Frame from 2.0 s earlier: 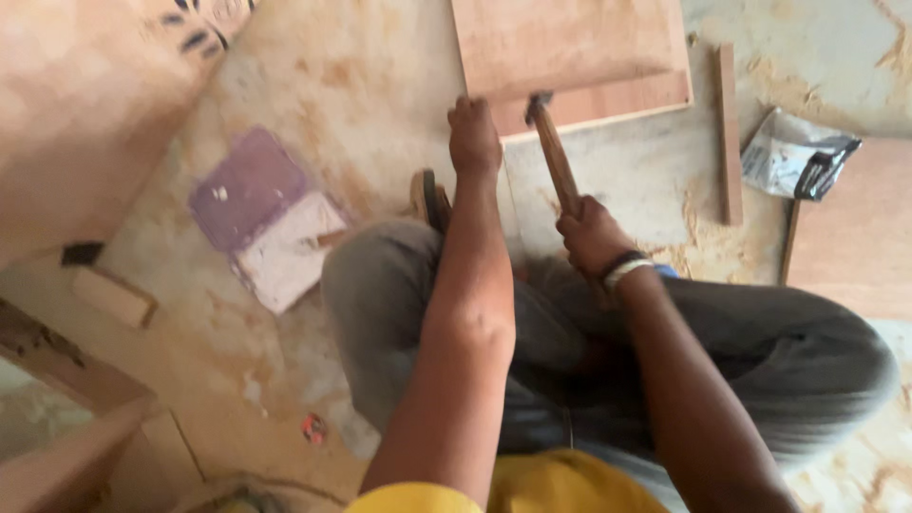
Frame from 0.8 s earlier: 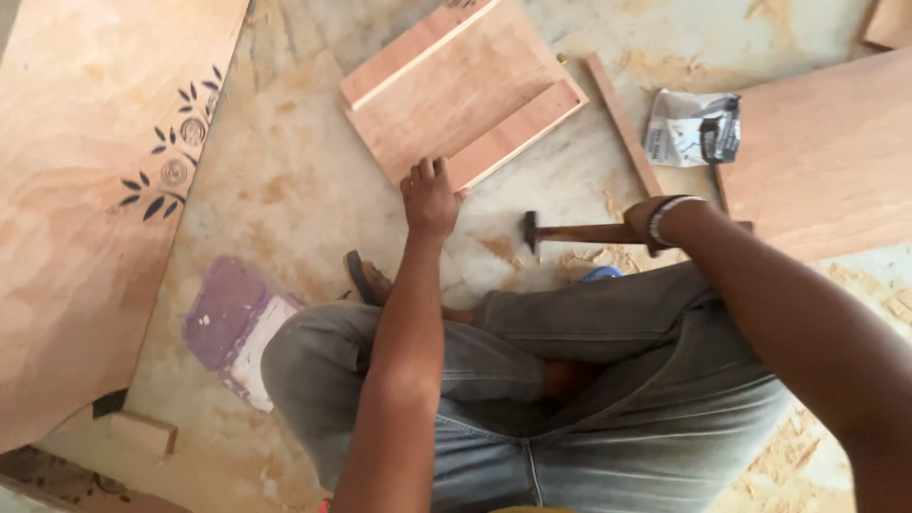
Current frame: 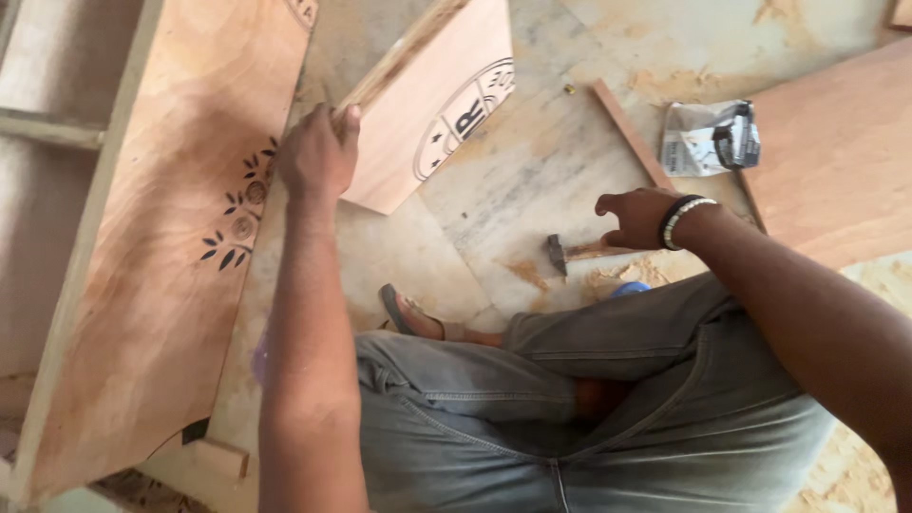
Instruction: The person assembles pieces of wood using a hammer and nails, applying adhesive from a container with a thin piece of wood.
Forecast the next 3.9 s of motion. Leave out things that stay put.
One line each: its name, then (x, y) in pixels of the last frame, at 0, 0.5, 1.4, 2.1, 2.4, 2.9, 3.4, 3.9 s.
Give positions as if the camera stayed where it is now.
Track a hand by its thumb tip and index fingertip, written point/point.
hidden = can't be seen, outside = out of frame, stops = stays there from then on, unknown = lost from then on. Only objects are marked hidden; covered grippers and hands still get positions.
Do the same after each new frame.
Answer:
plywood panel with two attached strips: (428, 100) (476, 103) (471, 151) (474, 151) (474, 151) (474, 151) (474, 151) (482, 215)
plain plywood panel: (841, 157) (841, 157) (870, 167) outside outside (455, 131) (456, 137) (450, 140)
left hand: (358, 111)/(330, 119) (433, 186)/(398, 166) (455, 245)/(443, 208) (472, 222)/(451, 195) (394, 135)/(446, 138) (402, 210)/(382, 214) (418, 245)/(400, 231) (392, 229)/(396, 227)
right hand: (607, 241)/(601, 210) (606, 244)/(601, 212) outside (776, 78)/(765, 88) outside (515, 166)/(516, 185) (560, 171)/(579, 145) (556, 186)/(573, 164)

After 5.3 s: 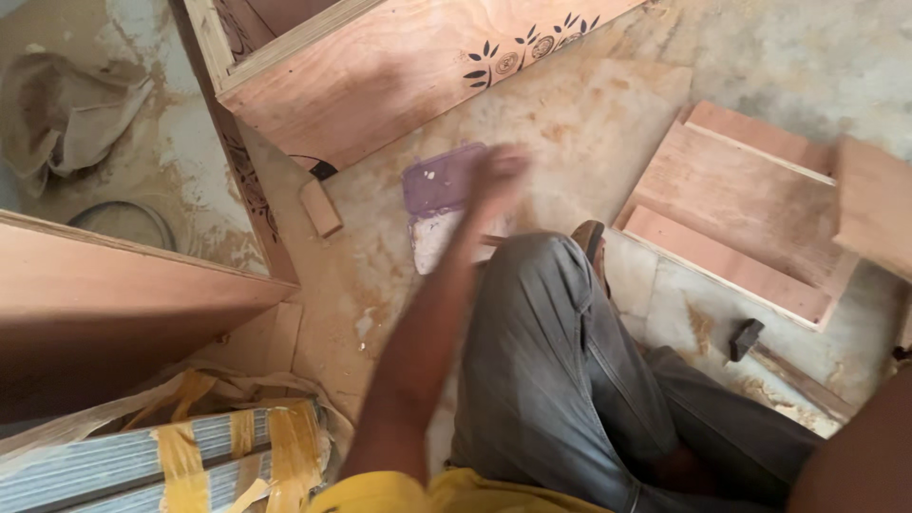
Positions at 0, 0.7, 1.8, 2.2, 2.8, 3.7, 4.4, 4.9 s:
plain plywood panel: (881, 207) outside stops
purple plastic glue container: (439, 209) (468, 208) (723, 86) (891, 156) outside outside (909, 208) outside
thin wooden glue stick: (492, 239) (492, 239) (720, 182) (886, 261) (866, 306) (805, 277) (797, 272) (788, 281)
left hand: (527, 165)/(523, 159) (433, 235)/(436, 247) (634, 80)/(640, 82) (775, 111)/(787, 106) (808, 147)/(819, 143) (808, 178)/(824, 173) (794, 162)/(810, 165) (826, 175)/(841, 167)
right hand: (837, 244)/(828, 248) (775, 228)/(765, 224) (723, 231)/(752, 219) outside outside (892, 329)/(883, 306) (874, 325)/(880, 290) (880, 323)/(867, 305)

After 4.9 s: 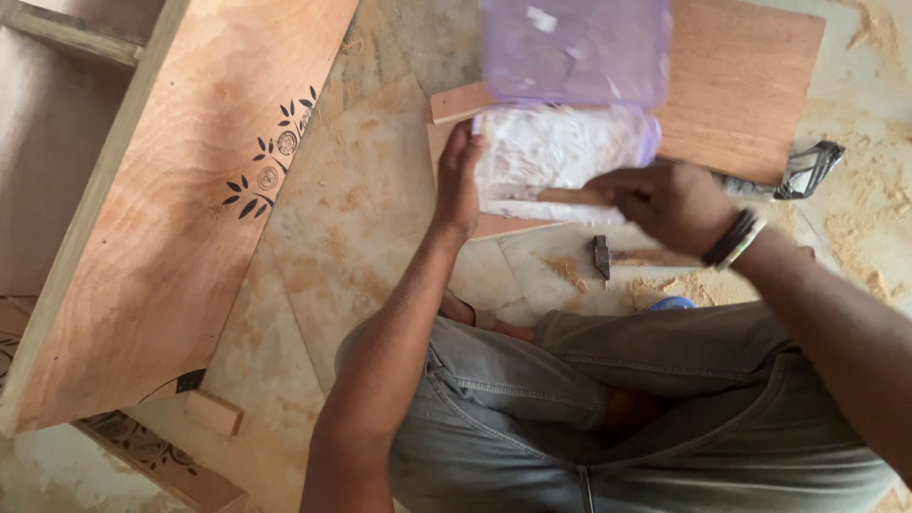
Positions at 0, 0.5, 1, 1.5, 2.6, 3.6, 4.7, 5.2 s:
purple plastic glue container: (570, 114) (563, 86) (412, 97) (372, 128) (397, 95) (492, 89) (475, 91) (436, 99)
thin wooden glue stick: (563, 195) (594, 180) (559, 174) (521, 213) (638, 212) (590, 137) (603, 174) (566, 218)
left hand: (477, 139)/(489, 116) (473, 122)/(490, 108) (343, 117)/(347, 109) (294, 130)/(303, 121) (336, 111)/(344, 102) (425, 107)/(428, 87) (406, 111)/(411, 102) (372, 109)/(377, 96)
right hand: (612, 197)/(599, 187) (645, 178)/(627, 172) (623, 193)/(605, 189) (552, 233)/(552, 233) (684, 230)/(672, 220) (632, 148)/(606, 122) (630, 198)/(615, 198) (598, 239)/(591, 237)

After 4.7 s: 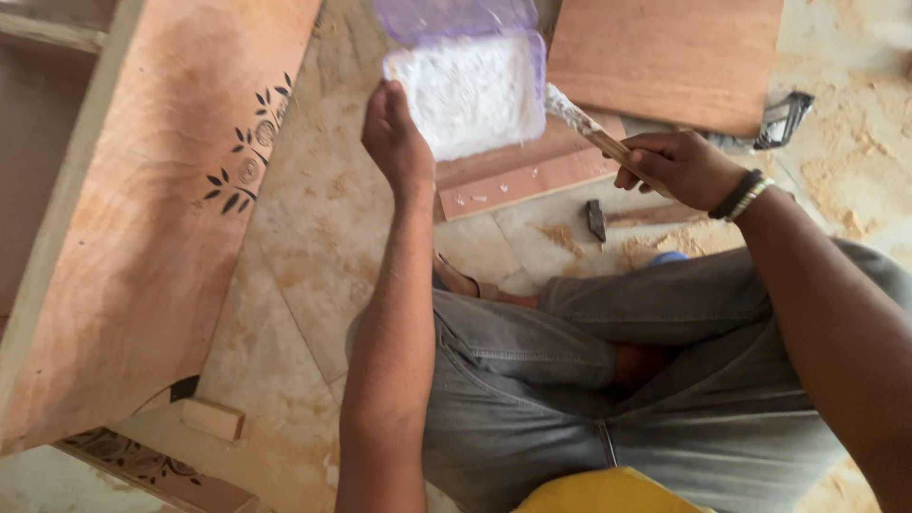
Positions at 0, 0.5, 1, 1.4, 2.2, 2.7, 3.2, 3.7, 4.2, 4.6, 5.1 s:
purple plastic glue container: (463, 60) (423, 71) (394, 69) (428, 58) (546, 72) (536, 57) (515, 56) (275, 64) (301, 76) (308, 65) (321, 58)
thin wooden glue stick: (598, 137) (555, 191) (582, 175) (565, 100) (525, 159) (540, 135) (513, 164) (482, 95) (482, 111) (491, 80) (536, 62)
left hand: (393, 85)/(396, 77) (358, 85)/(361, 72) (320, 84)/(326, 73) (352, 81)/(357, 67) (447, 87)/(459, 70) (435, 87)/(442, 71) (416, 83)/(425, 68) (235, 111)/(242, 100) (246, 108)/(257, 99) (257, 101)/(271, 92) (268, 99)/(280, 91)
right hand: (628, 158)/(612, 160) (589, 209)/(582, 208) (612, 187)/(605, 202) (601, 126)/(594, 111) (575, 158)/(544, 151) (589, 143)/(559, 132) (546, 176)/(526, 154) (502, 119)/(492, 106) (502, 140)/(494, 119) (516, 117)/(505, 86) (558, 107)/(548, 69)

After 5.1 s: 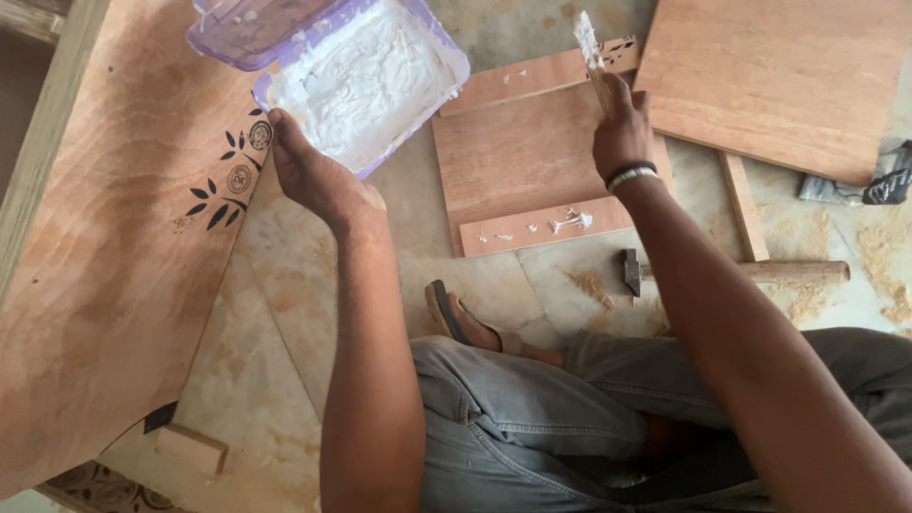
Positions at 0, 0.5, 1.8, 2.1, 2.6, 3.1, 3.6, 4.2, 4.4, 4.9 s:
plain plywood panel: (770, 74) (770, 74) (770, 74) (770, 74) (770, 74) (770, 74) (770, 74) (770, 59) (770, 66) (612, 86)
purple plastic glue container: (342, 64) (368, 63) (455, 50) (399, 46) (333, 64) (335, 82) (391, 106) (282, 366) stops
thin wooden glue stick: (596, 68) (625, 77) (528, 149) (608, 98) (571, 98) (509, 114) (475, 141) (327, 331) stops
left hand: (275, 117)/(289, 100) (295, 119)/(309, 98) (374, 109)/(370, 81) (327, 110)/(327, 84) (267, 120)/(283, 102) (270, 133)/(278, 115) (296, 146)/(313, 115) (248, 426)/(256, 400) (241, 421)/(244, 419) (503, 220)/(429, 169)
right hand: (614, 125)/(609, 79) (631, 122)/(627, 91) (563, 200)/(547, 177) (643, 160)/(613, 136) (580, 146)/(569, 115) (520, 152)/(510, 131) (548, 160)/(524, 139) (834, 129)/(799, 141) (826, 103)/(813, 107) (686, 127)/(677, 130)

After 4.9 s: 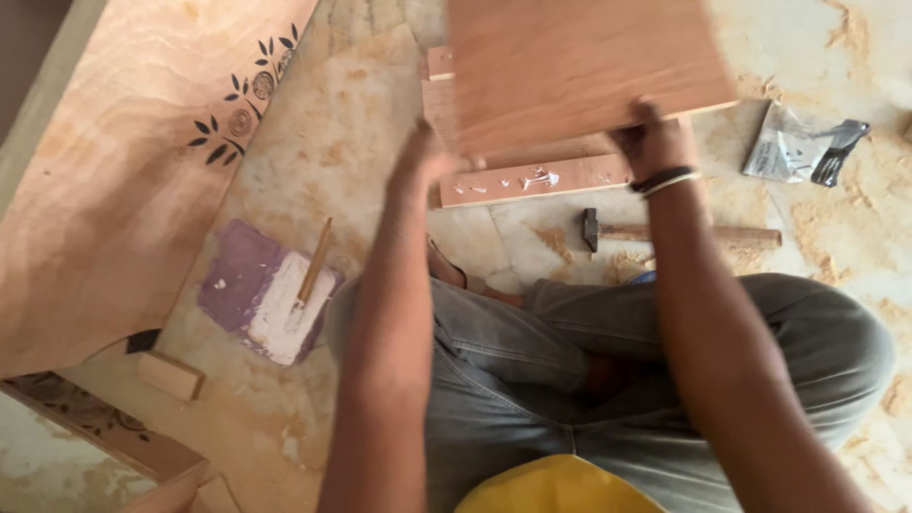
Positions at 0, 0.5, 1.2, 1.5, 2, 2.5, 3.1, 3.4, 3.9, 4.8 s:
plain plywood panel: (584, 64) (536, 107) (537, 107) (534, 107) (535, 110) (530, 116) (532, 111) (532, 111) (540, 101) (523, 94)
long narrow wooden strip: (694, 150) (694, 150) (694, 150) (694, 150) (694, 150) (694, 150) (694, 150) (694, 150) (701, 127) (404, 86)
left hand: (484, 162)/(424, 116) (459, 195)/(419, 154) (459, 205)/(424, 163) (458, 206)/(426, 162) (451, 195)/(430, 164) (447, 184)/(426, 153) (452, 187)/(427, 153) (446, 187)/(429, 169) (488, 189)/(442, 122) (443, 114)/(432, 91)
right hand: (642, 100)/(635, 103) (578, 146)/(570, 158) (569, 174)/(565, 187) (615, 177)/(622, 185) (620, 180)/(627, 129) (618, 169)/(624, 128) (626, 171)/(643, 130) (640, 170)/(644, 158) (682, 179)/(695, 168) (448, 120)/(439, 100)

